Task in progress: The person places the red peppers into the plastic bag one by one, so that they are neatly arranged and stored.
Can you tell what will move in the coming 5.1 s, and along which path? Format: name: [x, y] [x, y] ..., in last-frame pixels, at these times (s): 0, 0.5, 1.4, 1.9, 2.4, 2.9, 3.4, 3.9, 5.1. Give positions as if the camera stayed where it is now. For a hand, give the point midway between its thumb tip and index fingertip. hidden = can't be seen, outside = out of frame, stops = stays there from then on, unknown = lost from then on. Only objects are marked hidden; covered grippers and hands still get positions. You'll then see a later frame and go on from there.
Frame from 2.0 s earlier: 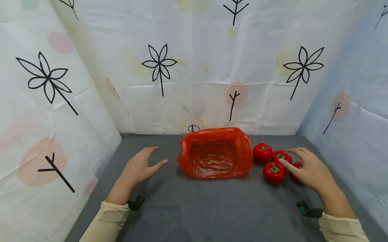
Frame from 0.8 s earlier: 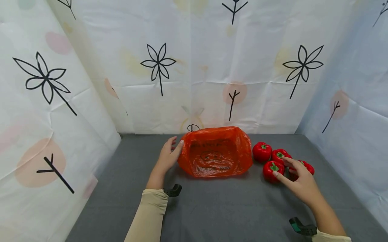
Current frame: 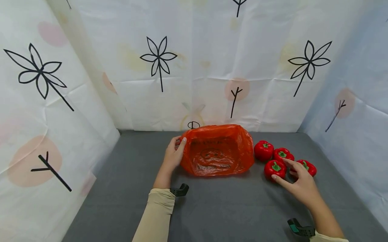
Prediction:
red bell pepper: [275, 170] [275, 170] [275, 170] [275, 171] [274, 169] [269, 164] [252, 158] [236, 158] [203, 148]
right hand: [277, 168] [276, 169] [276, 171] [276, 172] [275, 170] [271, 163] [254, 158] [238, 158] [203, 149]

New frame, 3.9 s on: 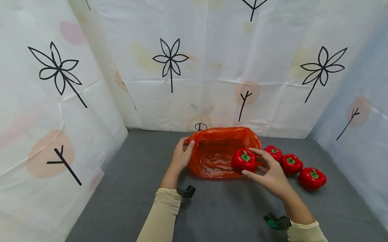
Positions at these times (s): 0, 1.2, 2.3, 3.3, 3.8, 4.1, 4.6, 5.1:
red bell pepper: [244, 161] [210, 150] [206, 149] stops
right hand: [246, 161] [210, 150] [206, 150] [210, 151] [219, 155] [231, 156] [249, 157] [270, 159]

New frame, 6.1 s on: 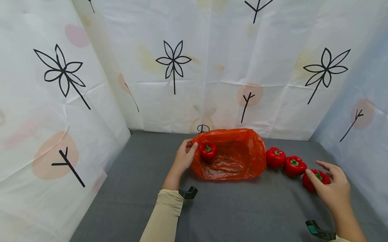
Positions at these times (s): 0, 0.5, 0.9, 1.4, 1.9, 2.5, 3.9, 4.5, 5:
red bell pepper: [316, 181] [316, 181] [316, 181] [316, 181] [317, 181] [317, 180] [311, 165] [286, 157] [261, 154]
right hand: [313, 166] [319, 170] [321, 173] [322, 176] [320, 177] [319, 178] [312, 161] [284, 154] [258, 151]

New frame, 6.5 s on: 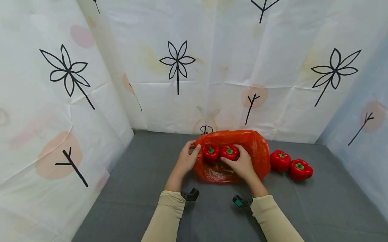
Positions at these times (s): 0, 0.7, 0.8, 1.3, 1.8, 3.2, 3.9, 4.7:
right hand: [226, 152] [227, 152] [227, 152] [230, 153] [230, 152] [230, 154] [253, 158] [289, 152]

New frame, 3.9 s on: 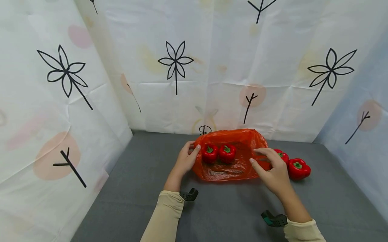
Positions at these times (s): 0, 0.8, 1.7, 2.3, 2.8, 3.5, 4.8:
right hand: [252, 157] [287, 151] [302, 156] [302, 160] [299, 164] stops

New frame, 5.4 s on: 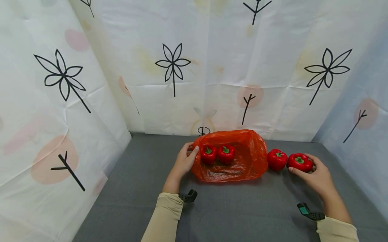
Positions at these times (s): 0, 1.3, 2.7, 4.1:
red bell pepper: [299, 163] [300, 156] [277, 155] [241, 165]
right hand: [300, 162] [298, 154] [275, 154] [238, 164]

